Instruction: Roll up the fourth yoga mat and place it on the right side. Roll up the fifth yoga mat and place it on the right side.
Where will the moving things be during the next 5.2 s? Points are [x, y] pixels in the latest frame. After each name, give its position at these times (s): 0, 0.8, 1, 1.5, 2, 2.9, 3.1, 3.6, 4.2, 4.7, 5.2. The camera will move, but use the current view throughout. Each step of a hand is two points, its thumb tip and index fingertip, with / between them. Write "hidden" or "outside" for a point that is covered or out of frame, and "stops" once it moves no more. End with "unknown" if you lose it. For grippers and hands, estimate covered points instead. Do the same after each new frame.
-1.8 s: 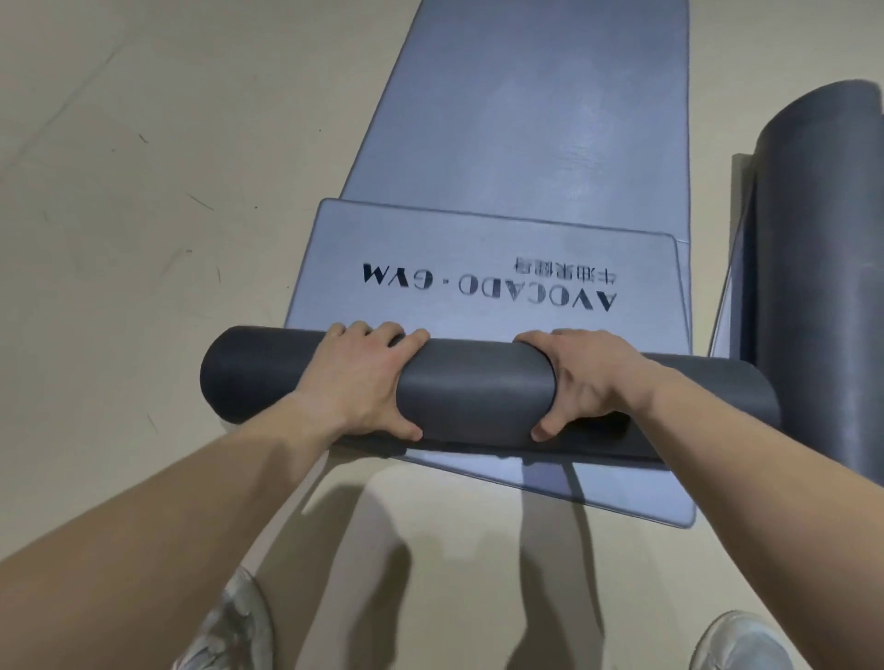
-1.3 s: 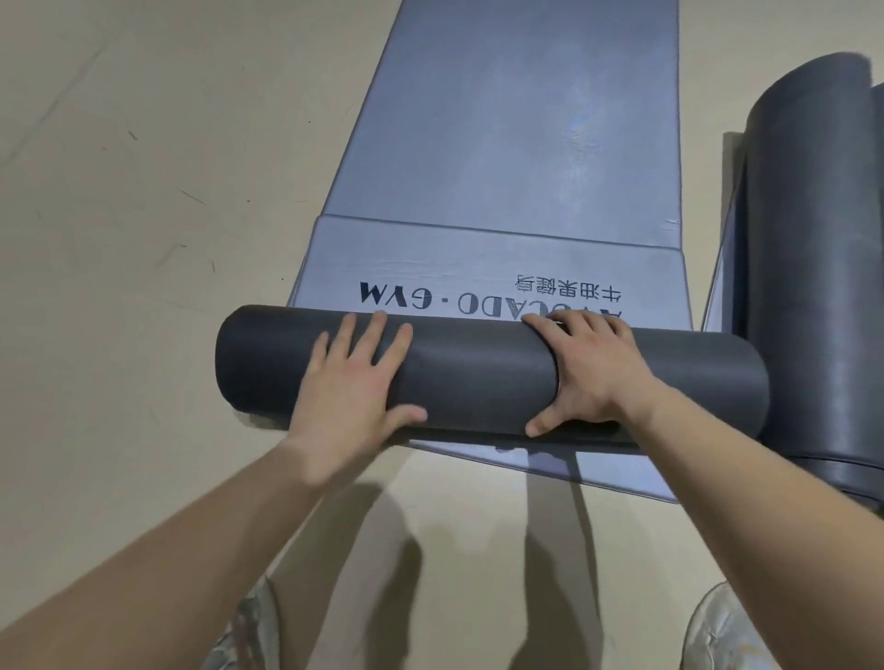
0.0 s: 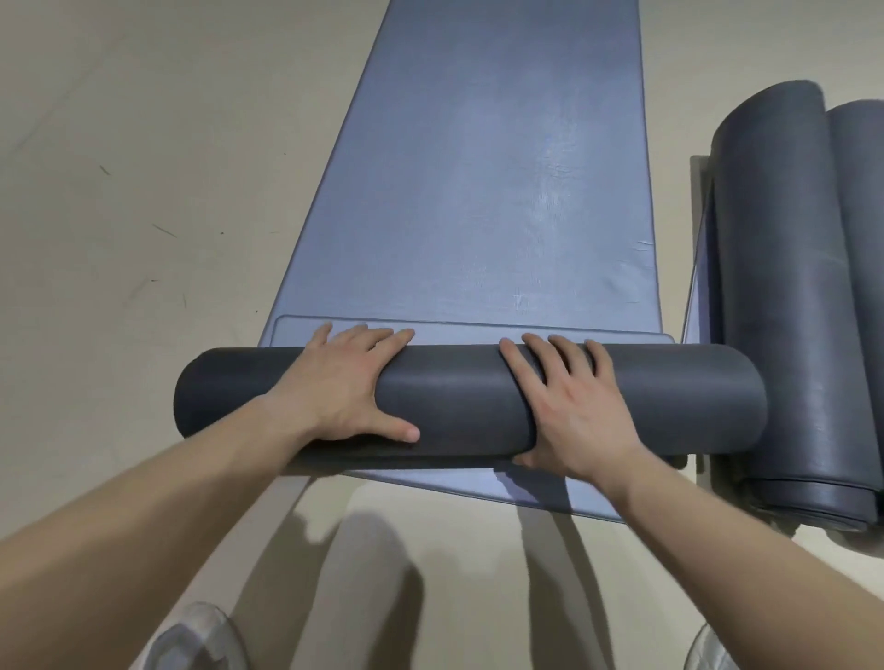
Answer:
dark grey and blue yoga mat: [470, 401] [493, 387] [540, 382] [694, 302] [738, 288] stops
dark grey and blue yoga mat: [490, 152] [490, 152] [490, 152] [490, 152] [490, 152] [486, 217] [486, 216] [464, 250] [463, 272] [464, 286] [450, 292]
left hand: [422, 431]/[409, 321] [511, 432]/[441, 395] [573, 417]/[500, 381] [723, 301]/[658, 264] [552, 408]/[530, 357] [286, 522]/[305, 510] [299, 481]/[316, 472] [371, 358]/[348, 362] [343, 461]/[347, 397] [356, 483]/[344, 439] [349, 427]/[322, 427]
right hand: [516, 478]/[514, 347] [575, 369]/[577, 300] [573, 359]/[617, 321] [731, 259]/[747, 225] [591, 391]/[590, 364] [517, 475]/[519, 489] [539, 450]/[537, 463] [543, 405]/[528, 405] [481, 480]/[518, 408] [474, 547]/[510, 480] [487, 471]/[511, 462]

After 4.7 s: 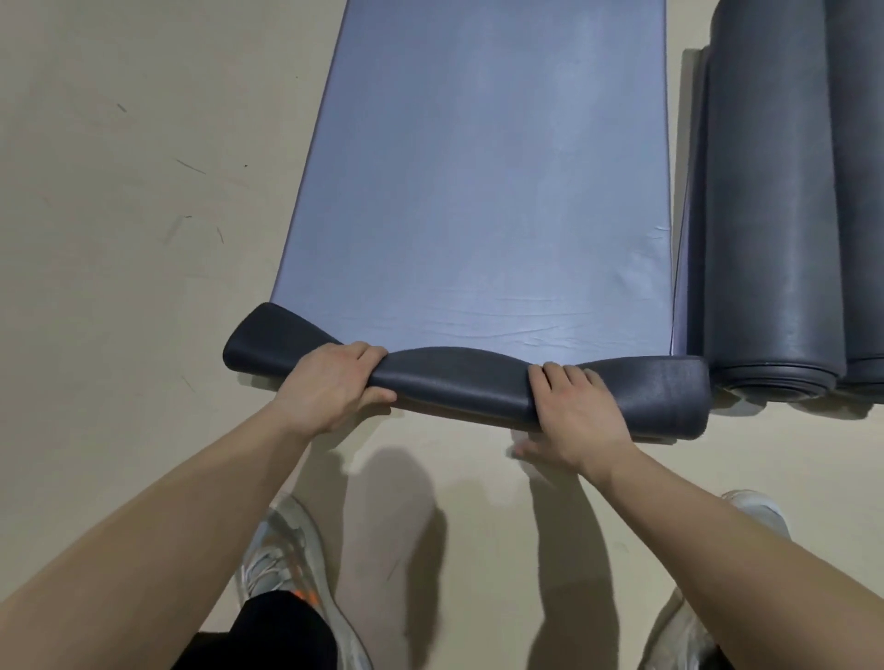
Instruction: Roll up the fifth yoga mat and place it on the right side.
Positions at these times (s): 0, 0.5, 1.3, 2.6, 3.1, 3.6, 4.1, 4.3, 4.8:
dark grey and blue yoga mat: [490, 200] [476, 209] [476, 219] [466, 248] [453, 324] [450, 309] [446, 265] [446, 264] [455, 329]
left hand: [398, 388]/[383, 353] [388, 340]/[362, 343] [394, 375]/[399, 303] [419, 288]/[395, 255] [373, 424]/[389, 344] [401, 373]/[385, 306] [400, 320]/[387, 229] [395, 335]/[381, 240] [384, 395]/[401, 323]
right hand: [506, 441]/[538, 385] [518, 374]/[539, 367] [532, 381]/[522, 311] [527, 356]/[541, 256] [520, 424]/[518, 324] [512, 370]/[527, 295] [483, 326]/[508, 252] [522, 319]/[509, 241] [524, 391]/[510, 286]

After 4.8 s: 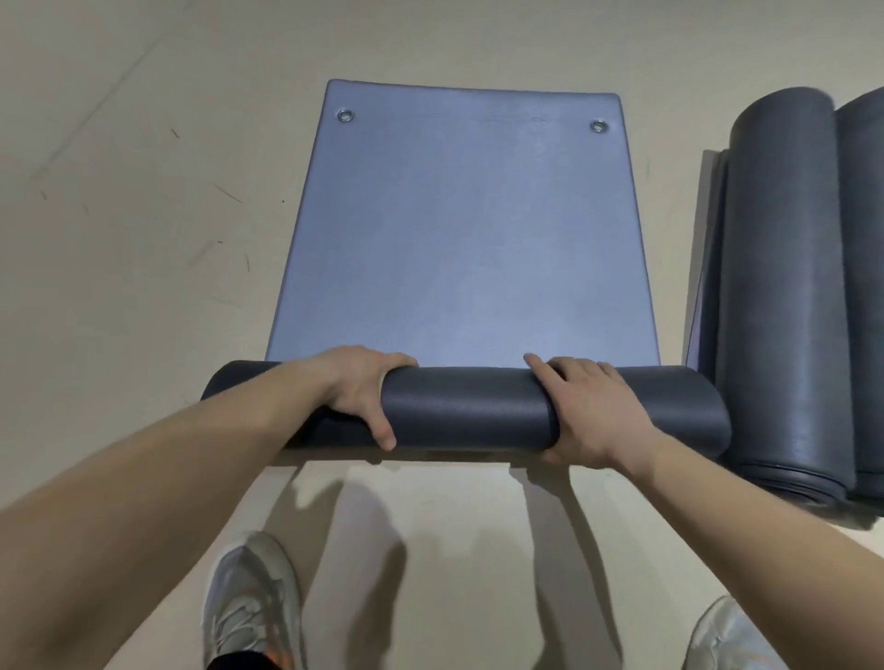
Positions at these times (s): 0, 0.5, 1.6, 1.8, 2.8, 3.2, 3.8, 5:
dark grey and blue yoga mat: [467, 387] [463, 349] [466, 403] [463, 400] [464, 300] [460, 382] [459, 361] [449, 340]
left hand: [392, 450]/[416, 376] [400, 342]/[394, 317] [394, 469]/[420, 369] [404, 450]/[415, 357] [414, 348]/[394, 251] [379, 443]/[381, 352] [401, 393]/[401, 302] [426, 400]/[397, 297]
right hand: [532, 463]/[528, 355] [513, 414]/[524, 319] [529, 464]/[533, 363] [522, 465]/[525, 363] [515, 367]/[521, 267] [523, 437]/[507, 328] [516, 440]/[523, 332] [504, 373]/[463, 270]

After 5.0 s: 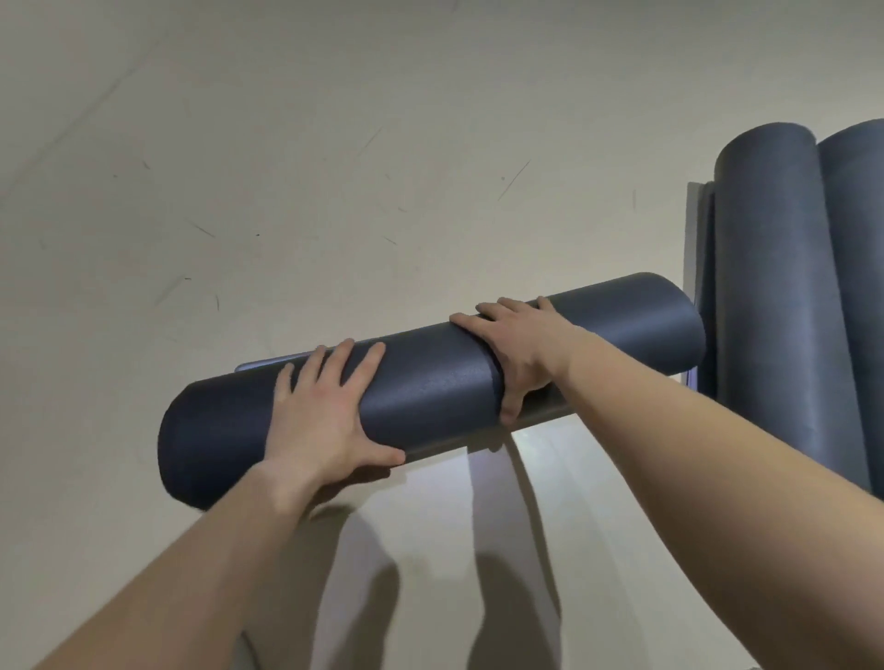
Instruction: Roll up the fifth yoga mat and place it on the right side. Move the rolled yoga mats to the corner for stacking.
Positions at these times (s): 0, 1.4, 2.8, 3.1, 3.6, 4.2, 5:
dark grey and blue yoga mat: [435, 387] [429, 377] [409, 428] [489, 486] [530, 407] hidden hidden
left hand: [410, 456]/[378, 340] [230, 386]/[166, 393] [439, 472]/[407, 366] [535, 436]/[466, 421] [512, 372]/[479, 392] unknown
right hand: [496, 422]/[449, 308] [579, 368]/[665, 357] [512, 467]/[501, 370] [508, 404]/[588, 373] [532, 403]/[551, 383] unknown

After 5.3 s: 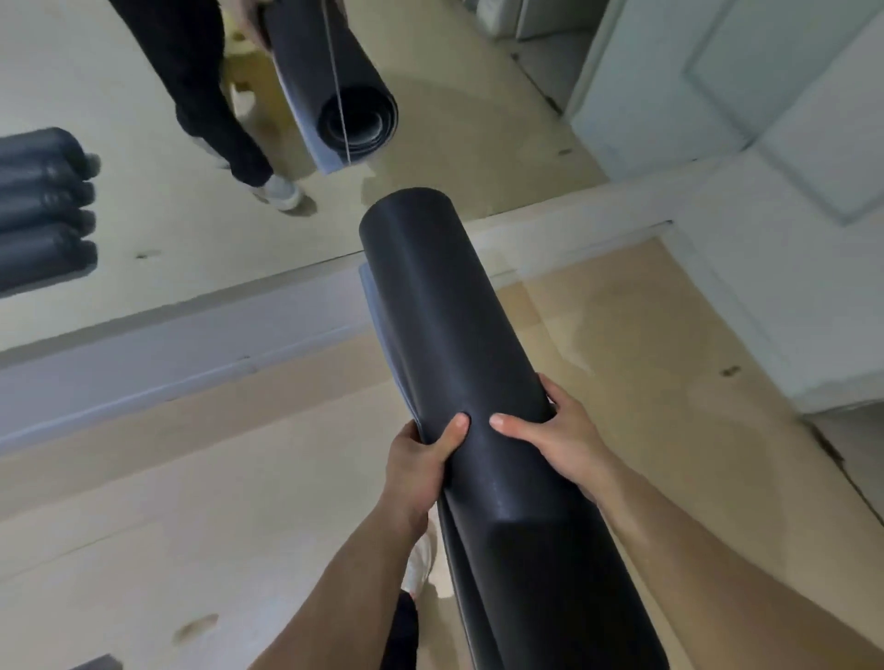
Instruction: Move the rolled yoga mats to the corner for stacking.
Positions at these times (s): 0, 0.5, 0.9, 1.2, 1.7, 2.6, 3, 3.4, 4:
dark grey and blue yoga mat: [490, 428] [675, 332] [768, 312] [758, 307] [711, 311] [710, 283] [710, 283] hidden hidden
left hand: [470, 418]/[458, 418] [661, 311]/[635, 318] [752, 301]/[725, 313] [742, 304]/[718, 312] [706, 312]/[690, 315] [701, 328]/[671, 327] [632, 522]/[594, 528] outside outside
right hand: [491, 423]/[508, 380] [680, 316]/[686, 300] [776, 298]/[777, 288] [761, 299]/[763, 290] [714, 300]/[720, 291] [731, 307]/[711, 289] [643, 441]/[606, 422] outside outside

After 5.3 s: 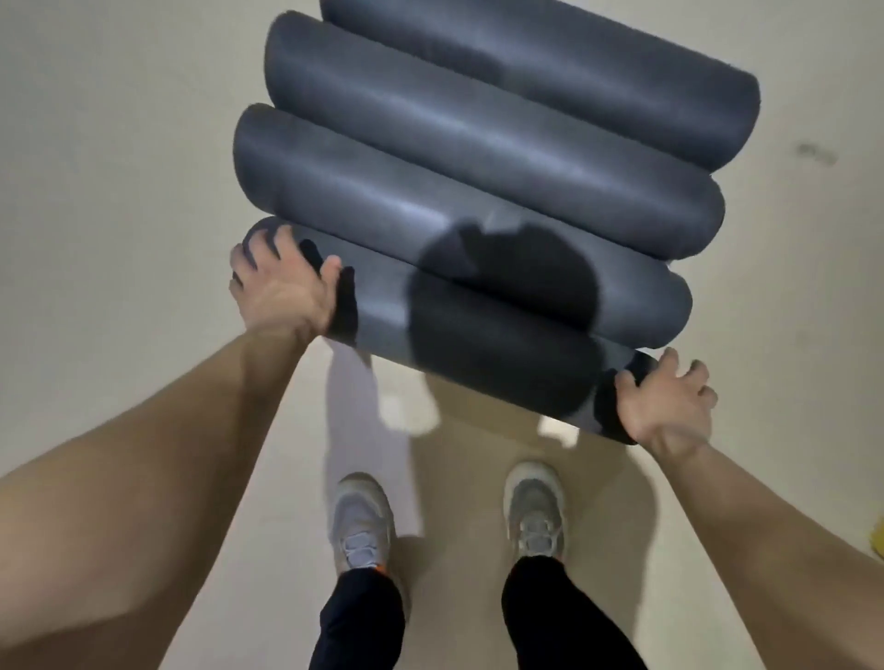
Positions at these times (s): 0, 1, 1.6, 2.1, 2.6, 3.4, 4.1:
dark grey and blue yoga mat: [463, 332] [457, 335] [370, 350] [282, 361] hidden hidden hidden
left hand: [332, 260]/[280, 234] [313, 271]/[247, 252] [305, 346]/[333, 354] [227, 387]/[229, 369] unknown
right hand: [624, 374]/[665, 363] [454, 398]/[485, 295] [351, 400]/[388, 305] [198, 454]/[289, 305] unknown

